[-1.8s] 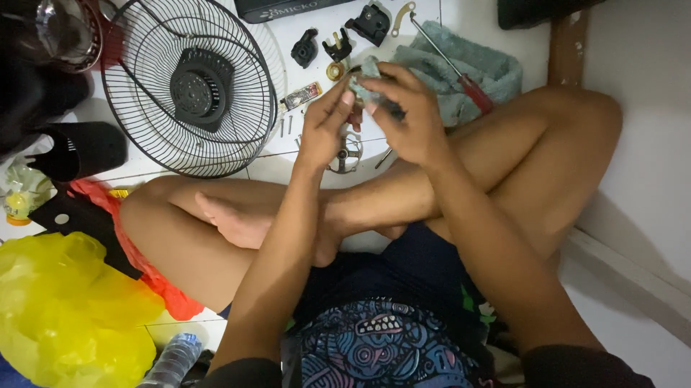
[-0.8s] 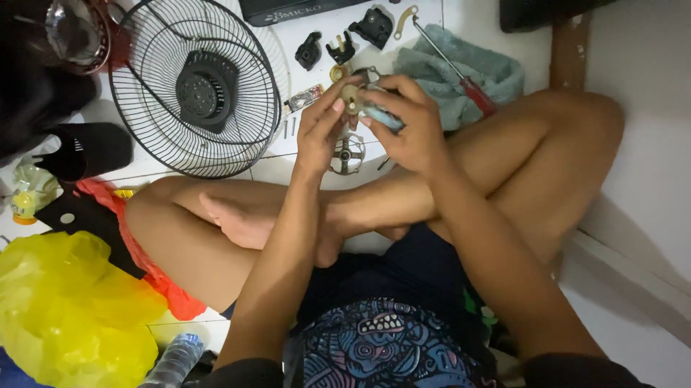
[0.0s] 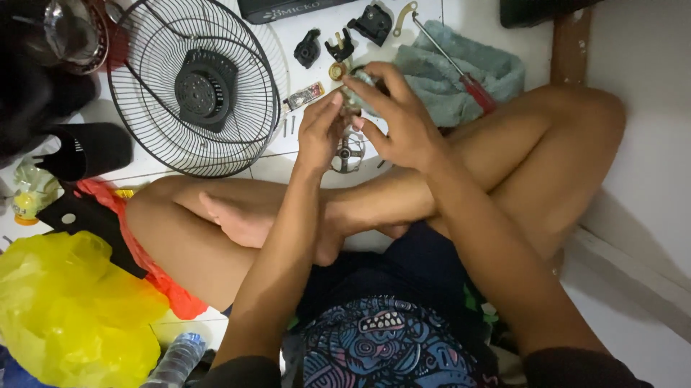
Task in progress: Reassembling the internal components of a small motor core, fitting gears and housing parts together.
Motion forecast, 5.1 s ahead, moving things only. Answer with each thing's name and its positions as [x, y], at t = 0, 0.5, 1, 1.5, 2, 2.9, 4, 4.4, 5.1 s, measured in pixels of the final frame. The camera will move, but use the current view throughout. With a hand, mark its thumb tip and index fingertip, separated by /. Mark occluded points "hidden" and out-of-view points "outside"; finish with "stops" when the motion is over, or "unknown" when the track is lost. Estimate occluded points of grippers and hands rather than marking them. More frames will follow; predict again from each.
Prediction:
left hand: [337, 98]/[357, 98] [353, 108]/[371, 103] [341, 101]/[359, 104] [347, 102]/[360, 90] [351, 107]/[363, 95] [340, 104]/[351, 73] [360, 117]/[370, 96] [353, 112]/[367, 94] [347, 109]/[359, 95]
right hand: [358, 121]/[346, 79] [376, 100]/[365, 86] [367, 113]/[354, 89] [364, 112]/[357, 88] [368, 115]/[360, 92] [365, 117]/[365, 95] [373, 119]/[359, 107] [375, 105]/[367, 90] [374, 114]/[352, 100]

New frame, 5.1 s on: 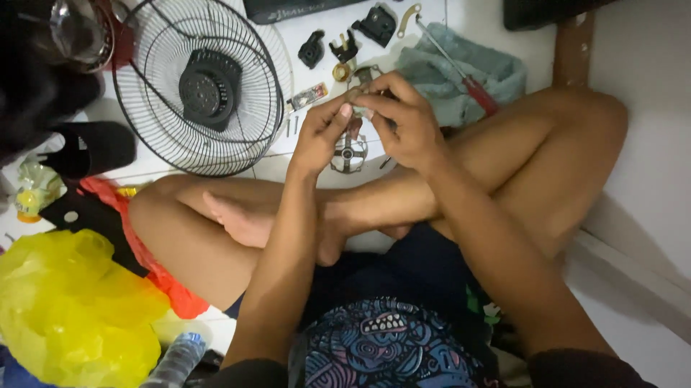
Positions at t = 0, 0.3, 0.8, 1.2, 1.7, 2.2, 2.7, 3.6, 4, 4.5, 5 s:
beige plastic gear with shaft: [355, 101] [357, 101] [357, 97] [362, 97] [359, 98] [361, 100] [366, 100] [370, 94] [363, 96] [360, 96] [368, 92]
left hand: [349, 110]/[362, 96] [348, 108]/[362, 93] [357, 108]/[363, 83] [362, 108]/[367, 77] [356, 103]/[368, 82] [357, 105]/[366, 87] [366, 113]/[370, 84] [369, 110]/[369, 74] [350, 99]/[370, 81] [350, 91]/[364, 76] [370, 109]/[373, 76]
right hand: [377, 114]/[355, 101] [379, 102]/[369, 85] [382, 110]/[367, 95] [378, 97]/[382, 86] [378, 108]/[361, 90] [377, 108]/[369, 103] [381, 100]/[374, 95] [396, 83]/[395, 68] [386, 91]/[383, 81] [375, 101]/[371, 88] [385, 94]/[392, 86]

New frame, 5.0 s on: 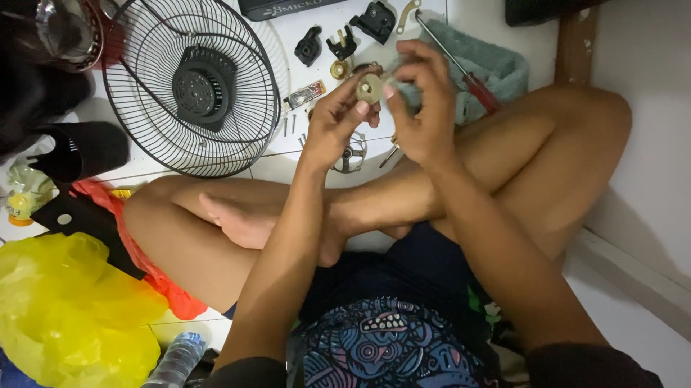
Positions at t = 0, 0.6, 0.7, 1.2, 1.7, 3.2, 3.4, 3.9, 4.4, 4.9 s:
beige plastic gear with shaft: [368, 88] [363, 96] [363, 96] [356, 94] [353, 97] [374, 98] [375, 100] [369, 100] [362, 103] [360, 97]
left hand: [370, 106]/[373, 73] [350, 99]/[371, 80] [353, 97]/[374, 79] [341, 90]/[367, 101] [339, 88]/[367, 86] [375, 111]/[375, 82] [375, 115]/[377, 88] [379, 117]/[368, 86] [379, 113]/[364, 76] [373, 105]/[360, 80]
right hand: [386, 90]/[393, 83] [378, 96]/[376, 81] [378, 99]/[373, 83] [373, 104]/[364, 88] [367, 114]/[362, 106] [386, 97]/[388, 87] [395, 99]/[391, 90] [386, 102]/[383, 94] [378, 107]/[374, 97] [385, 98]/[379, 92]

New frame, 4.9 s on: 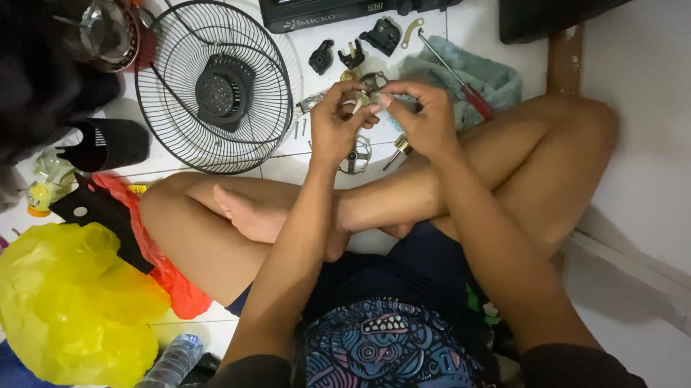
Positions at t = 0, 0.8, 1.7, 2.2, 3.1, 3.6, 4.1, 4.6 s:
beige plastic gear with shaft: [364, 100] [366, 101] [369, 98] [375, 99] [377, 99] [373, 99] [378, 97] hidden
left hand: [376, 107]/[364, 86] [367, 110]/[362, 86] [370, 107]/[370, 90] [374, 107]/[374, 90] [375, 104]/[377, 88] [373, 102]/[368, 78] [380, 103]/[376, 85] [381, 136]/[386, 125]
right hand: [387, 100]/[381, 94] [381, 106]/[375, 99] [383, 104]/[378, 93] [388, 101]/[382, 95] [394, 101]/[388, 95] [384, 103]/[381, 91] [394, 99]/[388, 96] [455, 57]/[438, 86]

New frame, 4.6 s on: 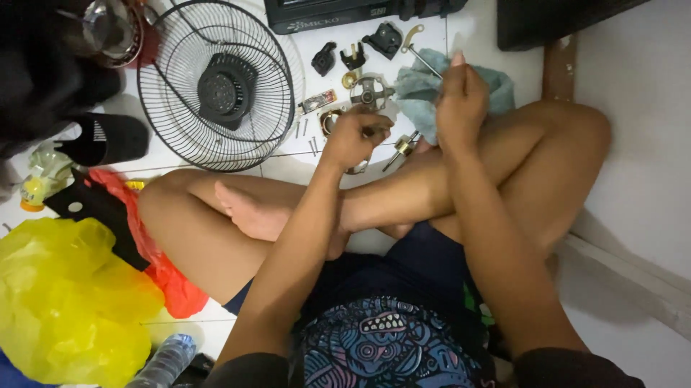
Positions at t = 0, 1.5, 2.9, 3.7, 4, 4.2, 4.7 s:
small yellow gear: [350, 80] [350, 80] [385, 107] [388, 99] [388, 101] [387, 101] [398, 105]
blue-grey towel: [446, 92] [456, 105] [460, 88] stops
left hand: [384, 136]/[390, 125] [336, 95]/[336, 83] [379, 118]/[383, 100] [398, 109]/[386, 88] [403, 115]/[381, 86] [400, 125]/[387, 89] [408, 121]/[396, 94]
right hand: [459, 60]/[443, 88] [422, 99]/[426, 89] [408, 102]/[407, 83] [420, 94]/[390, 74] [400, 109]/[394, 87] [397, 105]/[398, 92] [410, 89]/[404, 103]

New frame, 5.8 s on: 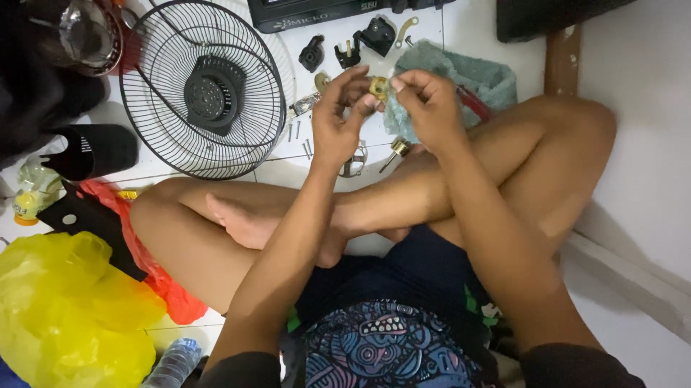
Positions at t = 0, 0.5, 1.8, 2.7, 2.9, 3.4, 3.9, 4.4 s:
small yellow gear: [379, 87] [371, 89] [374, 92] [322, 63] [306, 61] [384, 111] [385, 109] [377, 101]
left hand: [375, 101]/[365, 68] [376, 107]/[370, 76] [382, 112]/[371, 80] [333, 78]/[317, 52] [317, 74]/[299, 51] [383, 125]/[389, 103] [385, 123]/[388, 103] [378, 115]/[381, 94]
right hand: [397, 90]/[390, 89] [387, 100]/[381, 93] [403, 92]/[394, 79] [397, 91]/[392, 83] [406, 85]/[406, 67] [399, 92]/[403, 79] [410, 78]/[406, 76] [428, 64]/[424, 74]

